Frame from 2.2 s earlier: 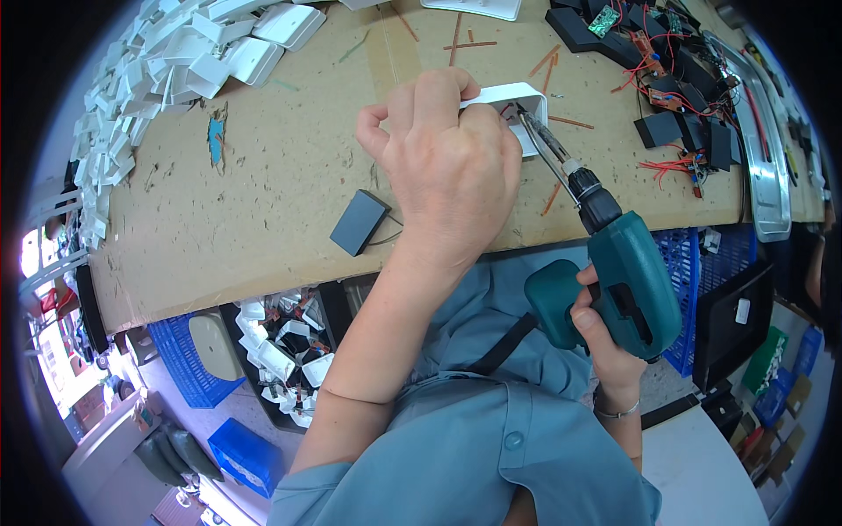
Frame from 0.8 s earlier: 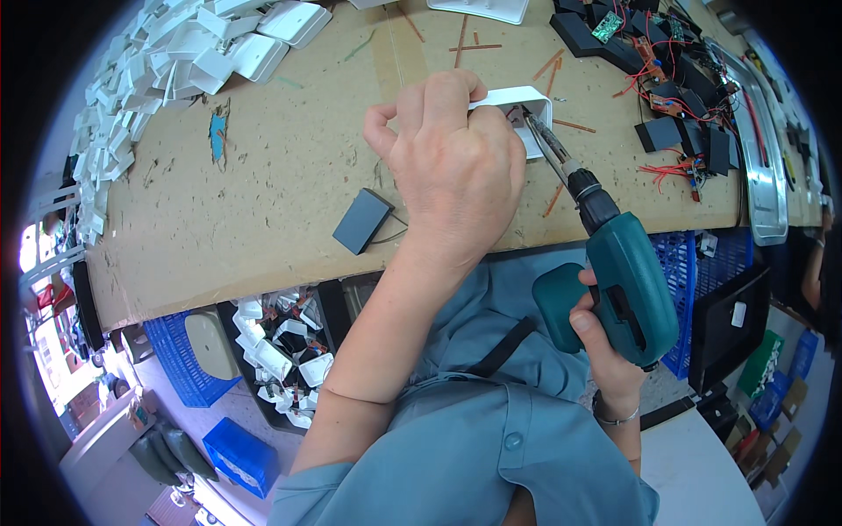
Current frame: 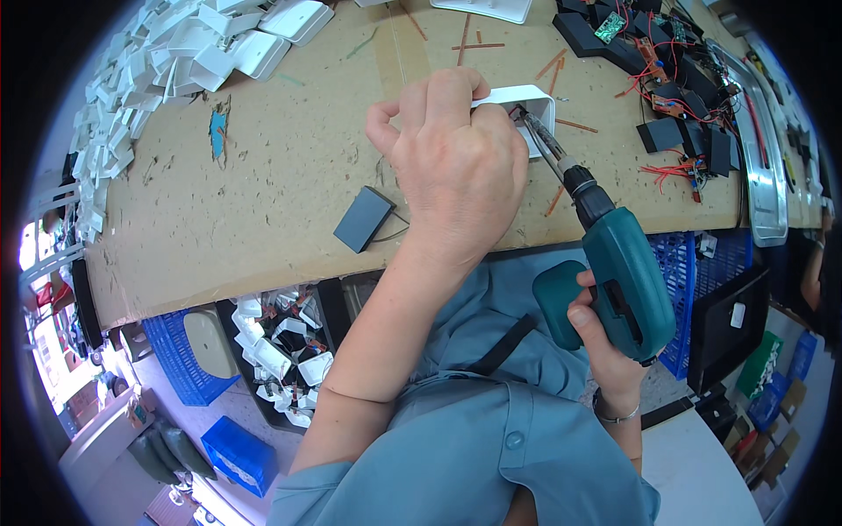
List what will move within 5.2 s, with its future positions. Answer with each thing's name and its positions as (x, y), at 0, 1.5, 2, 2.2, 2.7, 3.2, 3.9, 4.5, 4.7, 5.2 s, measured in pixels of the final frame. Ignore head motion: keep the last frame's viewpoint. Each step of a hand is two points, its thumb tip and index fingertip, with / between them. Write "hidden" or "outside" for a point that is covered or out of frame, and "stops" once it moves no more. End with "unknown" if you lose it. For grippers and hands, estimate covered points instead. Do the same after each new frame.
green soldering gun: (624, 279) (679, 310) (690, 310) (692, 311) (686, 300) (681, 301) (694, 309) (714, 320) (715, 317) (721, 311)
white plastic housing with red wires: hidden (496, 128) (247, 85) (124, 153) (191, 149) stops
black box wired to a circuit board: (364, 218) (364, 218) (335, 200) (203, 191) (176, 242) stops
empty white plastic housing: hidden hidden (199, 74) (199, 74) (199, 74) (207, 66) (478, 123) (466, 137) stops
black box wired to a green circuit board: hidden hidden hidden hidden hidden hidden (577, 35) (577, 35) (581, 30) (593, 19)
right hand: (567, 311)/(594, 268) (635, 334)/(664, 276) (646, 334)/(679, 272) (649, 336)/(681, 276) (641, 325)/(674, 264) (633, 330)/(668, 269) (649, 331)/(682, 271) (679, 337)/(703, 287) (685, 333)/(705, 288) (691, 325)/(709, 280)

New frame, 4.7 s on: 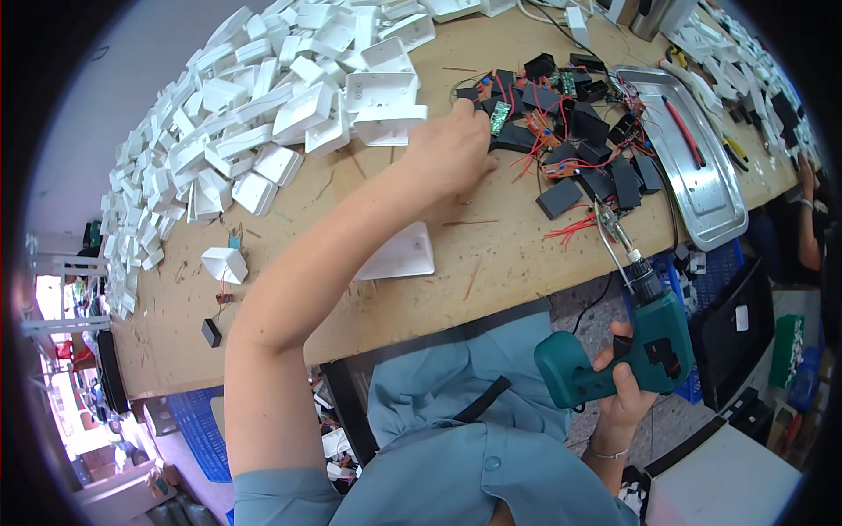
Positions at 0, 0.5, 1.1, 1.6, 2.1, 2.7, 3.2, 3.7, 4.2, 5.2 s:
green soldering gun: (657, 339) (662, 331) (662, 327) (665, 331) (657, 329) (657, 326) (653, 322) (647, 319) stops
black box wired to a green circuit board: (480, 129) (484, 116) outside (386, 52) (371, 87) (316, 128) (285, 235) (284, 230) (283, 225) (286, 244)
black box wired to a circuit board: hidden hidden (478, 64) (429, 160) (351, 170) (351, 225) (321, 226) (321, 226) (271, 202) (328, 219)
black box wired to a circuit board: hidden hidden (499, 99) (456, 146) (399, 156) (399, 206) (363, 207) (363, 207) (295, 162) (318, 179)
black box wired to a circuit board: (516, 138) (516, 138) (499, 160) (482, 183) stops
left hand: (489, 158)/(474, 135) (494, 141)/(463, 123) outside (420, 71)/(385, 33) (392, 98)/(364, 70) (337, 144)/(313, 118) (267, 225)/(247, 197) (325, 205)/(321, 190) (245, 174)/(247, 171) (290, 194)/(299, 167)
right hand: (622, 364)/(644, 316) (626, 355)/(644, 307) (624, 350)/(645, 303) (627, 354)/(650, 306) (622, 352)/(646, 303) (622, 349)/(645, 301) (617, 347)/(642, 297) (610, 346)/(634, 293) stops

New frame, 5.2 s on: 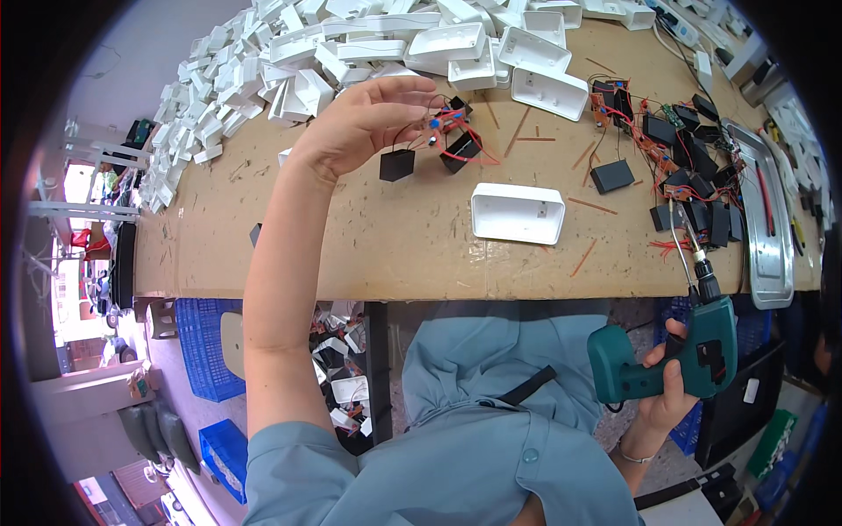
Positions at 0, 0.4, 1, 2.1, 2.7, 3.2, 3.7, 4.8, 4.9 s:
black box wired to a green circuit board: (396, 164) (414, 163) (403, 142) (398, 168) stops
black box wired to a circuit board: (459, 153) (461, 150) (416, 100) (420, 134) stops
left hand: (427, 112)/(435, 93) (421, 102)/(420, 104) (385, 37)/(397, 57) (375, 82)/(382, 92) (373, 88)/(375, 94) (376, 108)/(376, 101) (382, 140)/(377, 114) (396, 118)/(394, 104) (392, 120)/(393, 104)

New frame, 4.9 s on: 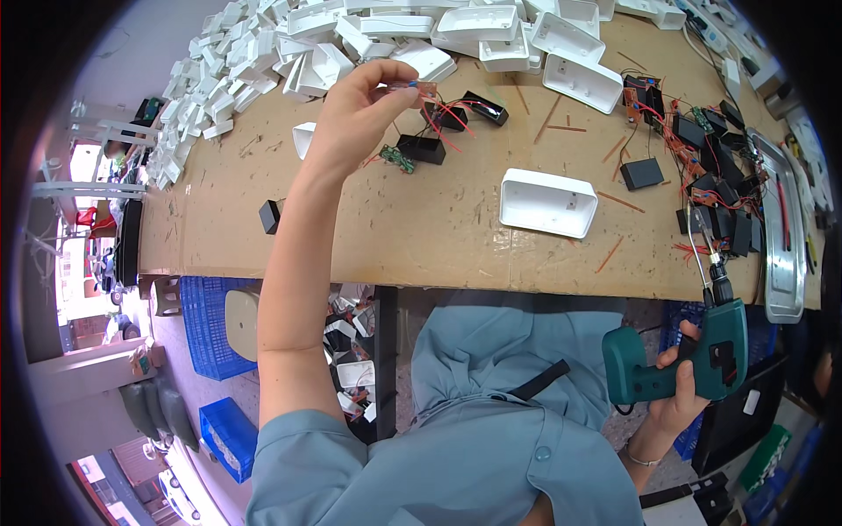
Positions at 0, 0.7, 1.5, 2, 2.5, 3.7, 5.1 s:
green soldering gun: (719, 350) (716, 356) (717, 348) (716, 344) (719, 346) (769, 306) (758, 269)
black box wired to a green circuit board: (421, 150) (421, 150) (421, 150) (421, 150) (427, 143) (428, 146) (435, 139)
left hand: (419, 96)/(420, 81) (392, 114)/(400, 99) (427, 116)/(433, 101) (429, 98)/(423, 80) (428, 70)/(441, 45) (431, 53)/(442, 47) (439, 80)/(445, 72)

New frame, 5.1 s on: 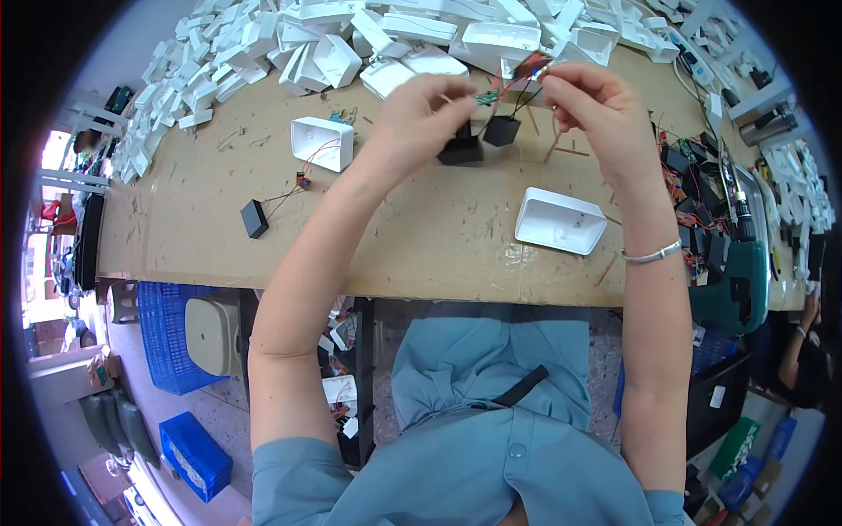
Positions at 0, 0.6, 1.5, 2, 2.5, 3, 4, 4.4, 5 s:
black box wired to a green circuit board: (460, 150) (485, 164) (480, 164) (477, 163) (468, 158) (475, 146) (473, 144) (472, 149) (481, 176)
black box wired to a circuit board: (462, 129) hidden hidden (466, 125) (469, 127) (468, 123) (453, 89) (415, 129) (413, 127)
black box wired to a circuit board: (501, 130) (507, 137) (561, 172) (608, 171) stops
left hand: (469, 91)/(470, 83) (499, 150)/(486, 136) (517, 153)/(510, 142) (487, 124)/(475, 114) (421, 142)/(429, 129) (429, 125)/(442, 107) (441, 98)/(439, 96) (413, 120)/(396, 98) (503, 204)/(503, 176)
right hand: (535, 94)/(528, 89) (546, 78)/(541, 89) (600, 127)/(592, 126) (630, 131)/(633, 112) (511, 157)/(504, 148) (499, 120)/(481, 105) (500, 106)/(484, 89) (504, 156)/(488, 130) (467, 279)/(461, 258)

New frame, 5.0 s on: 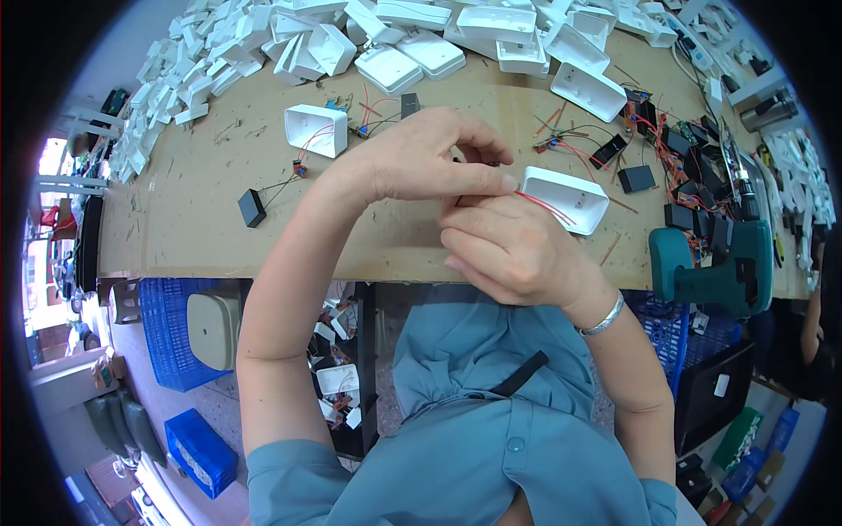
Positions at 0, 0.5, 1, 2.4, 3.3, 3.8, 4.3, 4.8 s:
black box wired to a green circuit board: (476, 155) (452, 186) hidden (452, 217) (458, 218) (452, 214) stops
left hand: (500, 183)/(499, 156) (460, 196)/(469, 189) (450, 182)/(452, 180) (543, 271)/(550, 261) (528, 278)/(533, 269) (537, 273)/(542, 264) (542, 274)/(543, 260) (549, 261)/(551, 249)
right hand: (465, 260)/(458, 238) (444, 278)/(445, 263) (440, 270)/(437, 257) (567, 276)/(560, 263) (556, 293)/(559, 275) (569, 283)/(577, 266) (568, 282)/(577, 273) (586, 275)/(594, 267)

